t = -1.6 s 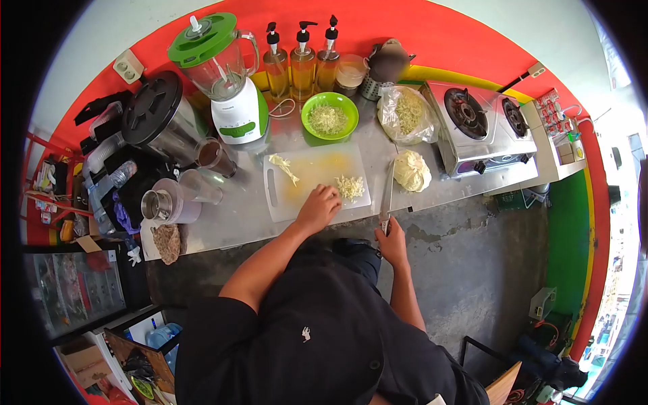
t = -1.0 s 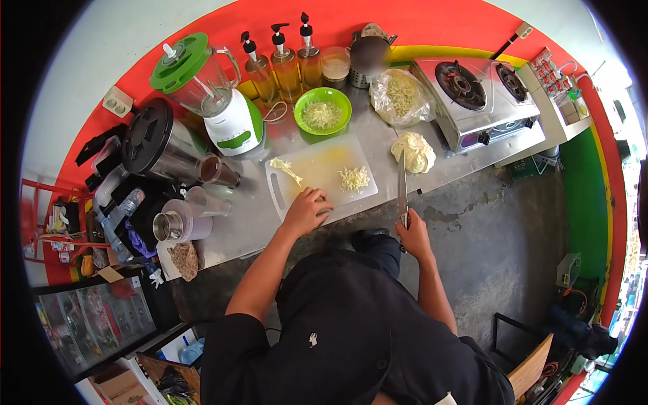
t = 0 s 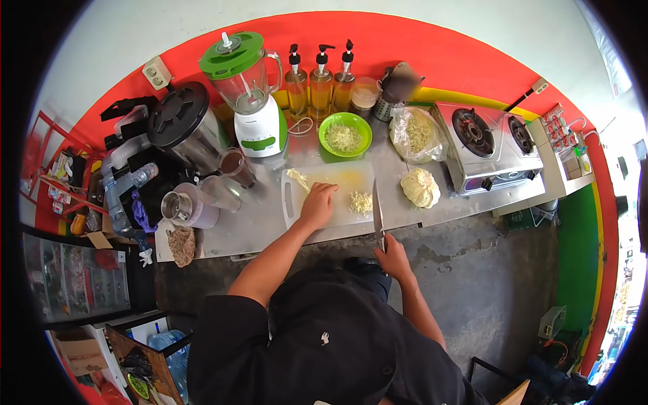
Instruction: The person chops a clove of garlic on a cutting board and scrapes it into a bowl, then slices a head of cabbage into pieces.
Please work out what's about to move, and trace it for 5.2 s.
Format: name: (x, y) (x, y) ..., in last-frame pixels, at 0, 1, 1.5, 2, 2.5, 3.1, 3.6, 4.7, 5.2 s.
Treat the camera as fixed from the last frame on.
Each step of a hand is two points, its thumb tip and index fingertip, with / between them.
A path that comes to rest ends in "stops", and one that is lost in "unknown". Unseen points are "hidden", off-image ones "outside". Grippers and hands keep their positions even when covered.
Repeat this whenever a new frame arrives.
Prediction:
kitchen knife: (378, 215) (357, 204) (333, 211) (353, 212) (344, 208) (341, 209) (339, 207) (335, 201) (333, 200)
narrow cabbage stem strip: (306, 187) (313, 196) (312, 207) (335, 205) (325, 207) (321, 213) hidden hidden hidden
left hand: (331, 195)/(338, 187) (312, 199)/(310, 194) (312, 208)/(310, 204) (332, 207)/(333, 200) (320, 212)/(321, 206) (311, 218)/(318, 205) (329, 214)/(334, 204) (328, 212)/(330, 206) (327, 210)/(328, 203)
right hand: (378, 245)/(384, 240) (355, 228)/(361, 225) (340, 241)/(346, 233) (356, 243)/(361, 236) (349, 238)/(356, 231) (346, 239)/(352, 234) (347, 239)/(352, 231) (344, 238)/(349, 230) (342, 236)/(347, 228)

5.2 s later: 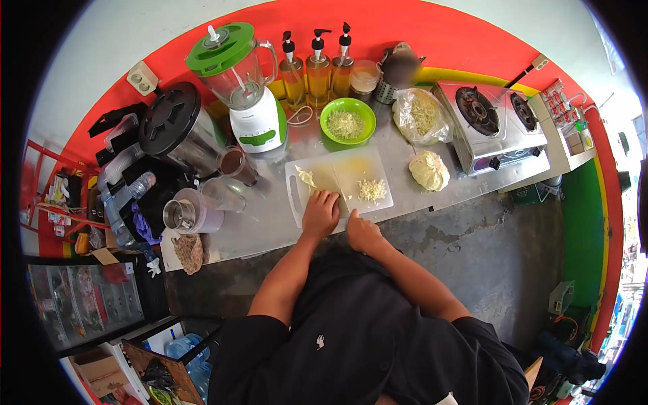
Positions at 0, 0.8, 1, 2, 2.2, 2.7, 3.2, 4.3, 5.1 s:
left hand: (337, 202)/(337, 194) (336, 203)/(337, 195) (336, 202)/(336, 195) (332, 200)/(336, 194) (330, 202)/(335, 194) (328, 200)/(332, 194) (329, 200)/(331, 193) (321, 210)/(324, 201) (323, 209)/(325, 199)
right hand: (353, 227)/(358, 218) (356, 227)/(360, 219) (353, 221)/(357, 213) (352, 220)/(356, 212) (348, 221)/(353, 213) (349, 216)/(354, 209) (345, 216)/(352, 209) (345, 222)/(349, 214) (342, 223)/(346, 216)

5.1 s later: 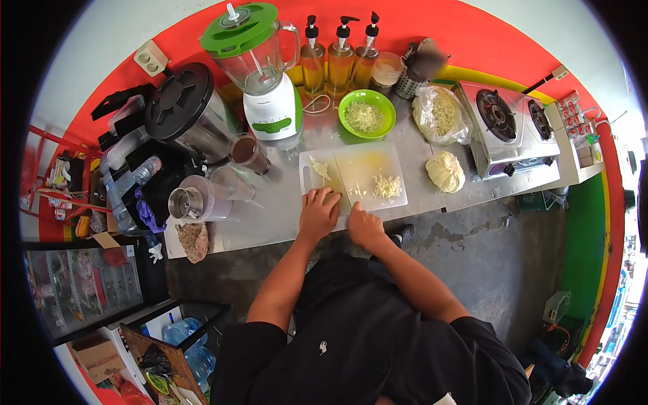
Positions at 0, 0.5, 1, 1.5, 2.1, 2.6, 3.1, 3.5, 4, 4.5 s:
kitchen knife: (343, 184) (342, 182) (342, 185) (342, 190) (340, 190) (339, 191) (343, 202) (368, 196) (376, 185) (366, 188)
narrow cabbage stem strip: hidden hidden (337, 198) (338, 199) hidden hidden (324, 210) (322, 212) (365, 200) (364, 200)
left hand: (337, 203)/(340, 194) (335, 202)/(338, 193) (332, 203)/(335, 196) (332, 204)/(337, 196) (334, 200)/(337, 195) (333, 208)/(335, 198) (324, 219)/(324, 212) (321, 217)/(322, 211) (362, 199)/(362, 189) (353, 197)/(320, 176)
right hand: (355, 219)/(360, 212) (350, 217)/(358, 209) (352, 218)/(358, 210) (354, 224)/(359, 216) (353, 225)/(358, 217) (351, 227)/(355, 219) (364, 227)/(366, 216) (382, 227)/(385, 218) (382, 219)/(389, 208) (375, 221)/(381, 213)

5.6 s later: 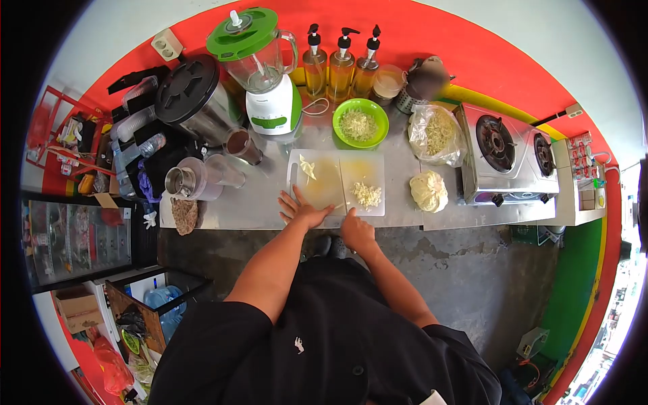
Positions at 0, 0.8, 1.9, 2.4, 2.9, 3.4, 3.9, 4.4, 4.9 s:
kitchen knife: (343, 188) (340, 191) (335, 190) (350, 192) (336, 197) (334, 202) (331, 200) (354, 193) (360, 197)
pale cabbage leaf piece: (307, 168) (307, 168) (307, 168) (307, 168) (307, 168) (307, 168) (307, 168) (307, 168) (325, 185)
right hand: (348, 225)/(355, 216) (342, 222)/(350, 214) (340, 222)/(346, 212) (350, 220)/(359, 215) (344, 227)/(351, 217) (343, 234)/(349, 215) (336, 232)/(345, 217) (358, 227)/(366, 219) (366, 229)/(372, 220)

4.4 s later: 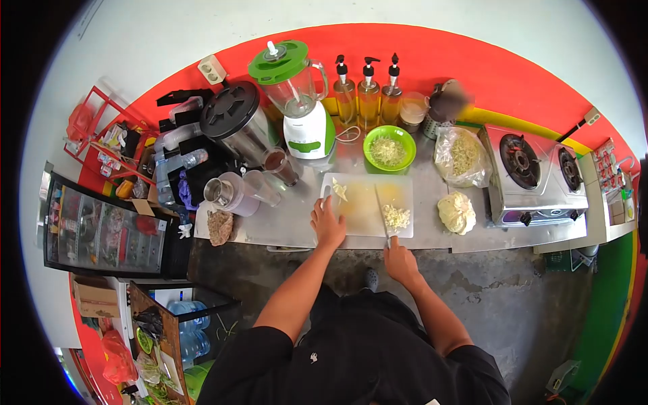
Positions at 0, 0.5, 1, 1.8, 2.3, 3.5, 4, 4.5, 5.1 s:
kitchen knife: (383, 214) (389, 217) (365, 218) (373, 218) (371, 218) (369, 218) (366, 215) (368, 217) (364, 213)
pale cabbage leaf piece: (339, 189) (355, 206) (354, 217) (339, 215) stops
left hand: (343, 215)/(328, 193) (357, 214)/(359, 207) (354, 221)/(352, 214) (364, 221)/(365, 215) (363, 220)/(361, 216) (363, 222)/(363, 219) (364, 223)/(362, 220) (364, 223)/(362, 220) (350, 221)/(352, 214)
right hand: (385, 247)/(394, 240) (394, 248)/(400, 241) (375, 247)/(381, 237) (378, 252)/(386, 245) (380, 254)/(385, 248) (371, 253)/(378, 248) (367, 250)/(377, 248) (371, 248)/(380, 245) (363, 245)/(373, 241)

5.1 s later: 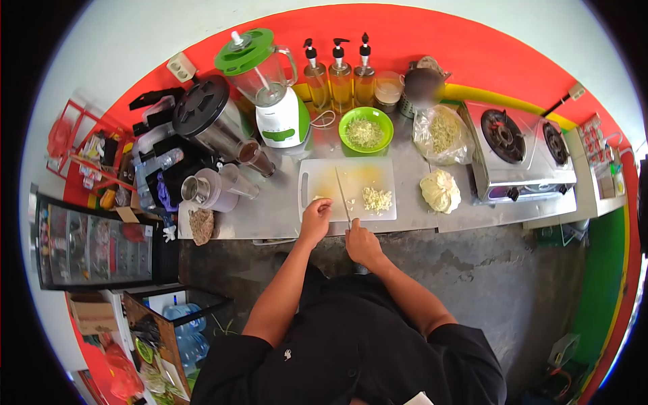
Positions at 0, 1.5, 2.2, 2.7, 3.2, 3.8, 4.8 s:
pale cabbage leaf piece: (321, 201) (350, 217) (348, 215) (348, 212) (348, 212) (347, 216) (342, 215)
left hand: (330, 207)/(331, 200) (349, 216)/(352, 211) (348, 214)/(351, 211) (349, 214)/(350, 210) (349, 215)/(349, 208) stops
right hand: (345, 231)/(355, 225) (359, 233)/(367, 229) (360, 240)/(365, 232) (358, 235)/(365, 229) stops

